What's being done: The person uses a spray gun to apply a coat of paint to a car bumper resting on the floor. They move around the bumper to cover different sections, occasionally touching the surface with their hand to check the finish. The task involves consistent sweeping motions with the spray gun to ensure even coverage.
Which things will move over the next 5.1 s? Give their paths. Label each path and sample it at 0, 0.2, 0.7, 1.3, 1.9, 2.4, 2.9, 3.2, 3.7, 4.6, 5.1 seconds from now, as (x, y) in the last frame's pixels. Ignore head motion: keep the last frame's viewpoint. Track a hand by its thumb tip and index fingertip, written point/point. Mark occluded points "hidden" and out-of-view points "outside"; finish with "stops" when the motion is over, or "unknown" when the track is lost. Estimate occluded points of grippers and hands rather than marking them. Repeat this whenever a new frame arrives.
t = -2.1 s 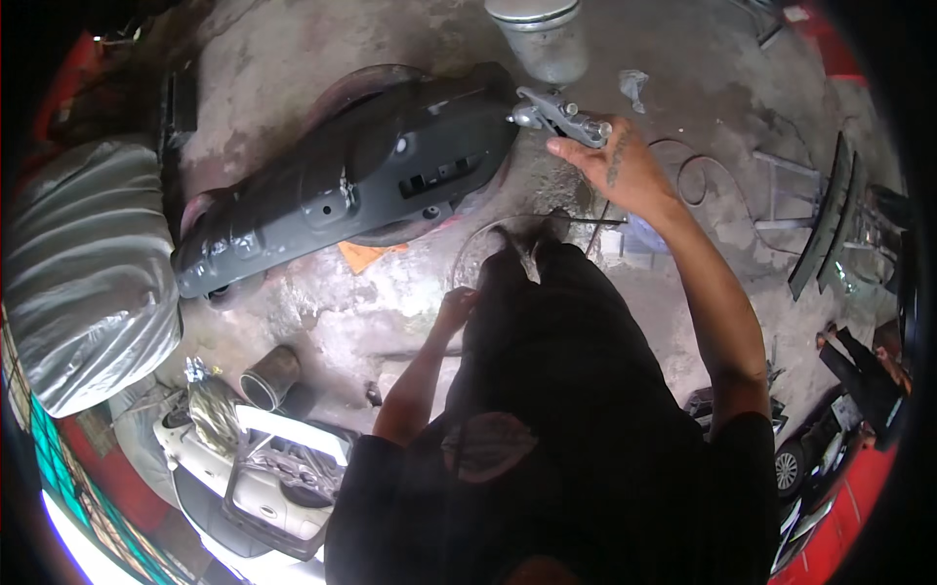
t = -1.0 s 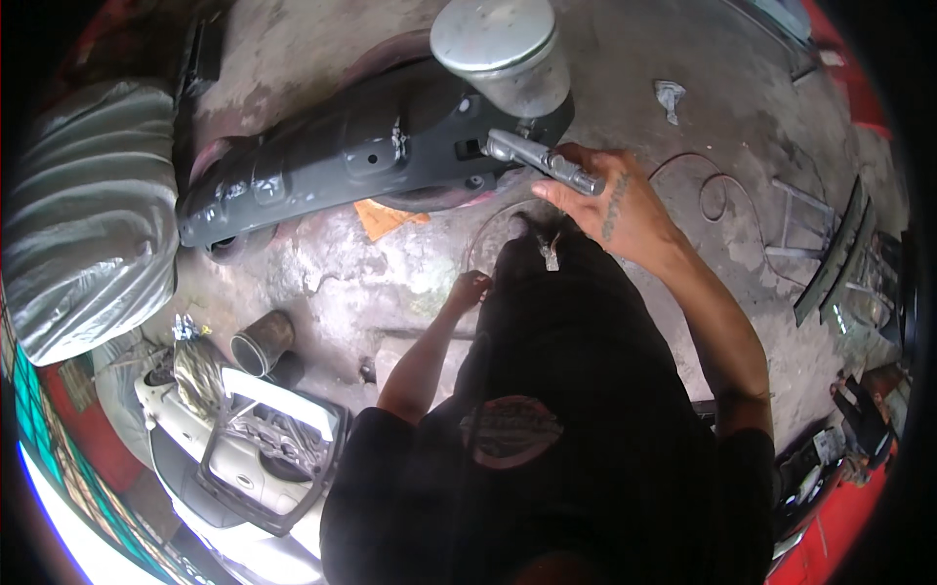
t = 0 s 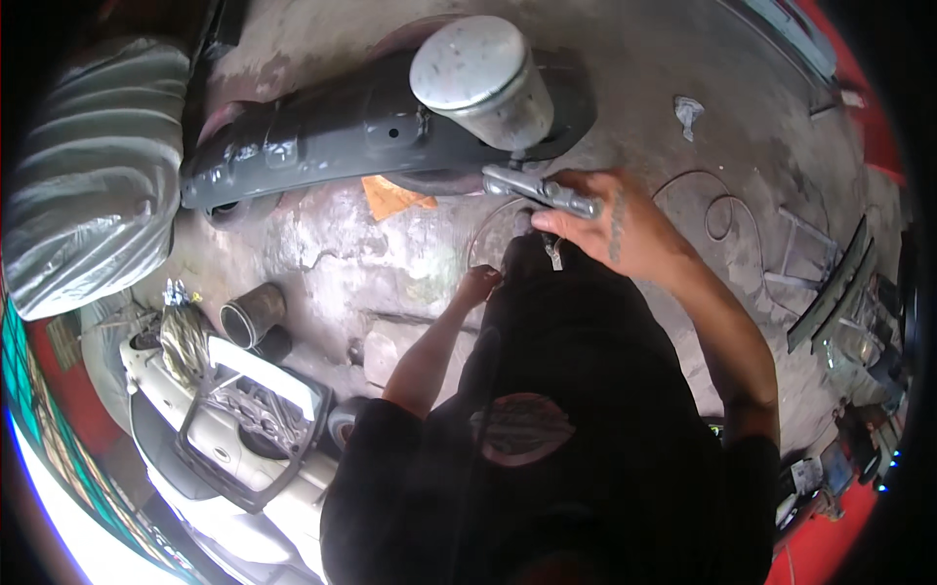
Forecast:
metal spray gun with paint cup: (520, 178) (534, 193) (498, 235) (699, 154) (719, 88) (706, 59) (712, 62) (699, 57) (698, 41) outside (619, 5)
air hose: (480, 227) (480, 227) (567, 202) (544, 206) (562, 184) (580, 171) (592, 164) (591, 163) (563, 175) (530, 194) (539, 184)
left hand: (501, 277)/(497, 275) (500, 279)/(497, 279) (499, 284)/(496, 281) (492, 285)/(490, 285) (540, 285)/(538, 286) (568, 290)/(566, 292) (573, 277)/(571, 277) (572, 281)/(570, 279) (574, 282)/(569, 279) (575, 297)/(576, 295) (571, 287)/(566, 287)
right hand: (544, 211)/(561, 192) (546, 233)/(559, 215) (512, 271)/(517, 246) (688, 189)/(694, 186) (721, 106)/(719, 111) (709, 73)/(716, 87) (720, 79)/(721, 89) (703, 72)/(706, 80) (713, 64)/(715, 72) (588, 4)/outside (642, 33)/(656, 43)

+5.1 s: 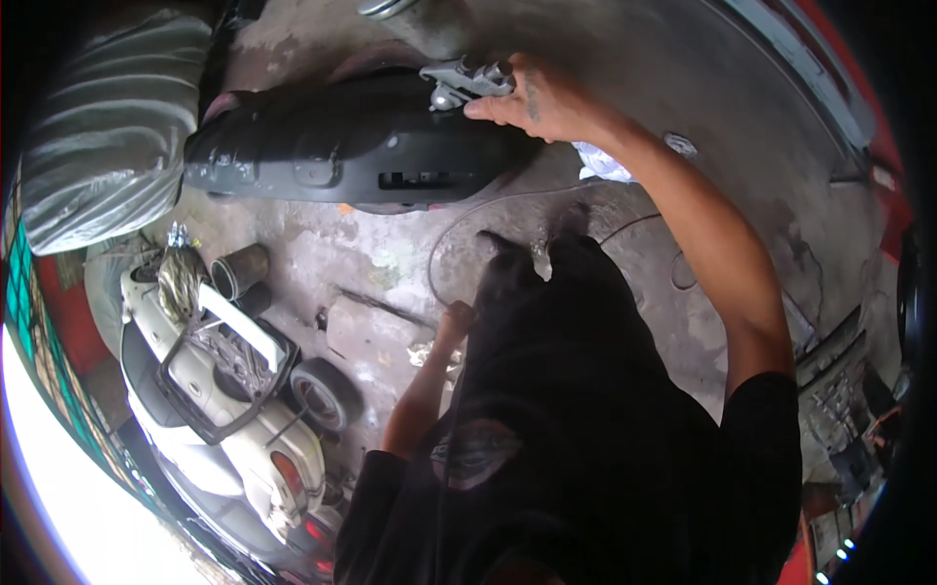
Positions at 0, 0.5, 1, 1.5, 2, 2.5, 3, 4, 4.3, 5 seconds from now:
metal spray gun with paint cup: (458, 78) (619, 108) (501, 116) (483, 137) (382, 158) (365, 223) (323, 176) (254, 240) (252, 250) (277, 264)
air hose: (468, 214) (484, 222) (479, 229) (463, 230) (446, 243) (431, 258) (440, 244) (418, 259) (414, 263) (418, 274)
left hand: (475, 314)/(471, 312) (468, 305)/(470, 306) (469, 301)/(469, 303) (472, 305)/(473, 306) (470, 312)/(470, 311) (467, 314)/(467, 314) (464, 312)/(466, 310) (442, 313)/(445, 310) stops
right hand: (473, 113)/(513, 114) (606, 136)/(642, 146) (509, 154)/(524, 143) (486, 170)/(509, 165) (401, 196)/(416, 182) (379, 254)/(387, 232) (329, 207)/(351, 190) (261, 262)/(276, 244) (258, 272)/(270, 255) (289, 287)/(289, 267)

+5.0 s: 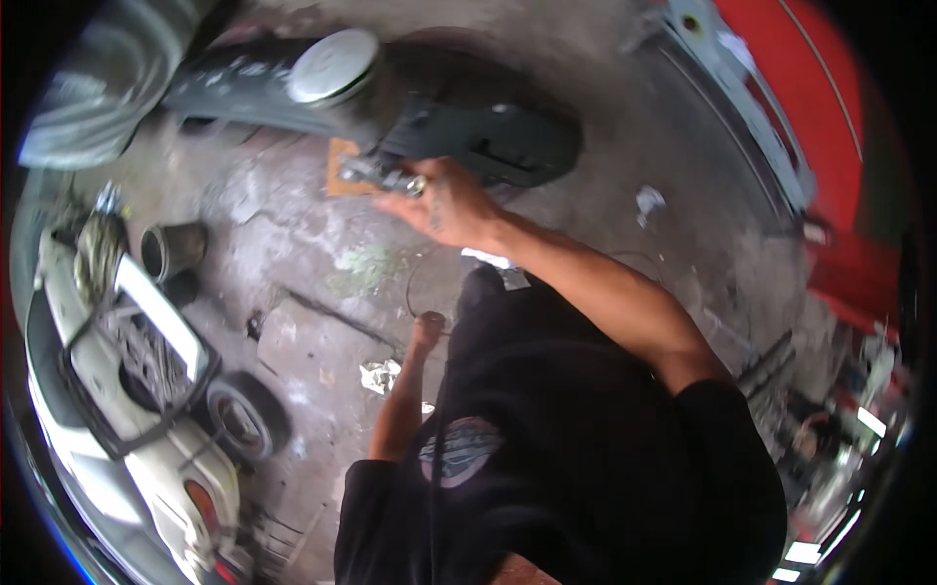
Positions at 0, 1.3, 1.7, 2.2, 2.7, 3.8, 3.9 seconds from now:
metal spray gun with paint cup: (370, 170) (680, 226) (678, 163) (680, 163) (668, 178) (612, 274) (612, 282)
air hose: (411, 273) (525, 230) (535, 229) (530, 227) (504, 233) (439, 320) (437, 318)
left hand: (437, 323)/(441, 321) (473, 324)/(473, 322) (479, 350)/(477, 347) (483, 354)/(480, 352) (491, 329)/(484, 322) (382, 291)/(383, 288) (380, 288)/(381, 285)
right hand: (380, 206)/(382, 180) (678, 245)/(670, 241) (673, 171)/(671, 184) (679, 176)/(676, 188) (667, 199)/(657, 207) (584, 292)/(586, 306) (586, 298)/(587, 314)

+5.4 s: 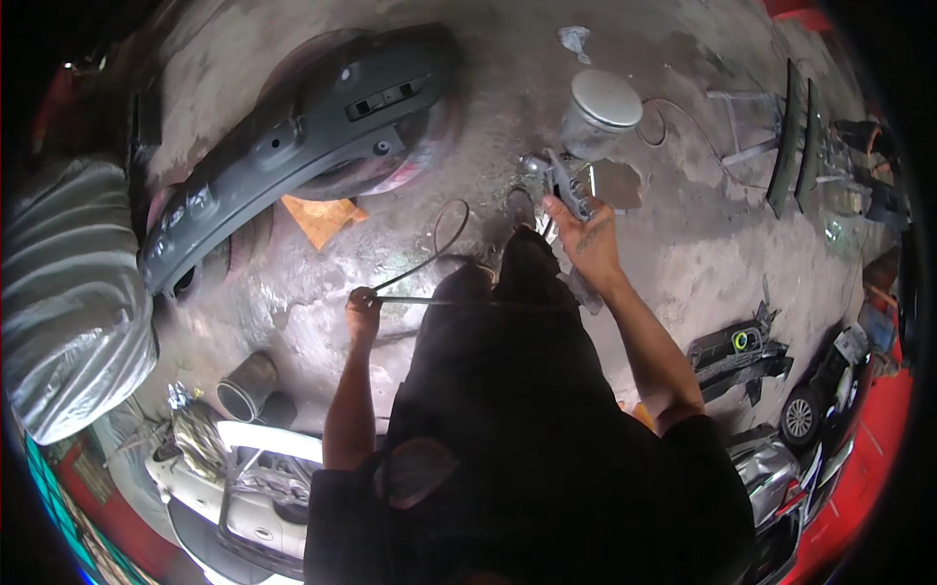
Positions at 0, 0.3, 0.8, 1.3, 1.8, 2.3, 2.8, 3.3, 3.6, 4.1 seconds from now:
metal spray gun with paint cup: (559, 174) (547, 192) (556, 186) (432, 212) (164, 158) (162, 165) (151, 170) (142, 171) (134, 220) (120, 193)
air hose: (425, 301) (412, 305) (414, 298) (415, 302) (372, 249) (353, 228) (312, 239) (283, 238) (282, 265) (255, 249)
left hand: (380, 299)/(374, 293) (367, 303)/(361, 298) (372, 295)/(366, 288) (371, 304)/(364, 300) (333, 345)/(327, 346) (315, 333)/(305, 332) (274, 352)/(258, 354) (268, 345)/(257, 347) (256, 355)/(246, 355) (253, 349)/(245, 349)
right hand: (544, 204)/(557, 200) (530, 224)/(546, 223) (535, 214)/(546, 207) (430, 254)/(449, 239) (178, 186)/(199, 156) (173, 173)/(189, 151) (161, 178)/(180, 158) (151, 184)/(163, 168) (141, 233)/(157, 215) (128, 208)/(139, 189)

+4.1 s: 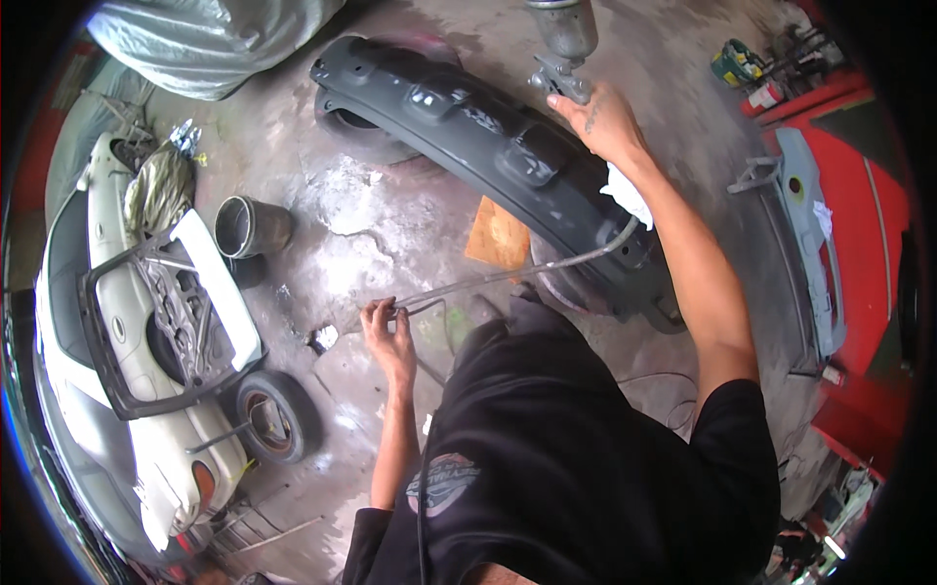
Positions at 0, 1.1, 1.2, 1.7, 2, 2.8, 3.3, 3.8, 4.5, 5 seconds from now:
metal spray gun with paint cup: (562, 76) (446, 114) (449, 116) (578, 139) (543, 168) (616, 229) (666, 241) (603, 326) (539, 350) (394, 263)
air hose: (520, 272) (484, 282) (484, 285) (499, 294) (504, 310) (536, 330) (544, 326) (491, 338) (444, 317) (400, 266)
left hand: (402, 313)/(393, 302) (380, 298)/(374, 288) (379, 298)/(373, 287) (401, 293)/(399, 278) (405, 297)/(403, 283) (451, 313)/(449, 300) (454, 307)/(452, 295) (427, 284)/(426, 274) (394, 255)/(397, 245) (370, 243)/(370, 235)
right hand: (551, 102)/(567, 106) (448, 148)/(469, 148) (451, 147)/(474, 150) (554, 162)/(580, 185) (530, 200)/(551, 213) (607, 258)/(628, 277) (646, 261)/(654, 266) (573, 336)/(585, 340) (509, 334)/(507, 354) (374, 276)/(399, 284)

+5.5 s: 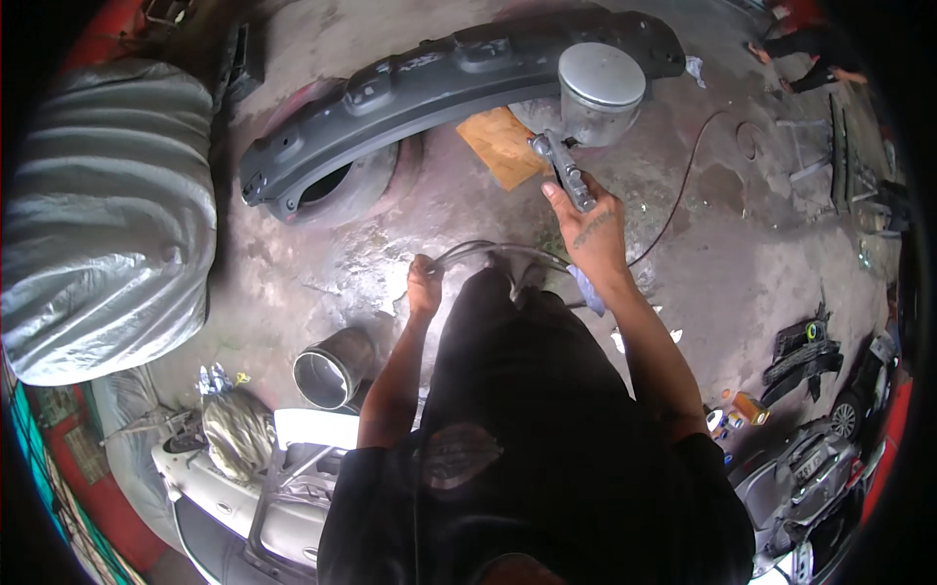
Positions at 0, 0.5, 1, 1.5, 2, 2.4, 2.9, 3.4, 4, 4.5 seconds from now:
metal spray gun with paint cup: (564, 161) (471, 186) (352, 171) (385, 104) (388, 91) (395, 55) (296, 106) (251, 153) (249, 194) (212, 257)
air hose: (505, 247) (464, 251) (410, 231) (431, 222) (442, 206) (442, 194) (405, 221) (370, 236) (360, 245) (298, 268)
left hand: (439, 269)/(431, 265) (403, 273)/(399, 271) (355, 260)/(347, 259) (359, 253)/(352, 250) (368, 232)/(363, 229) (371, 227)/(368, 222) (347, 234)/(348, 227) (331, 243)/(332, 236) (328, 256)/(329, 247) (323, 285)/(328, 271)
right hand: (549, 186)/(561, 183) (456, 218)/(475, 203) (341, 197)/(368, 181) (362, 133)/(397, 129) (376, 117)/(413, 126) (376, 88)/(408, 98) (277, 131)/(306, 131) (238, 176)/(261, 162) (230, 220)/(261, 214) (207, 279)/(226, 267)

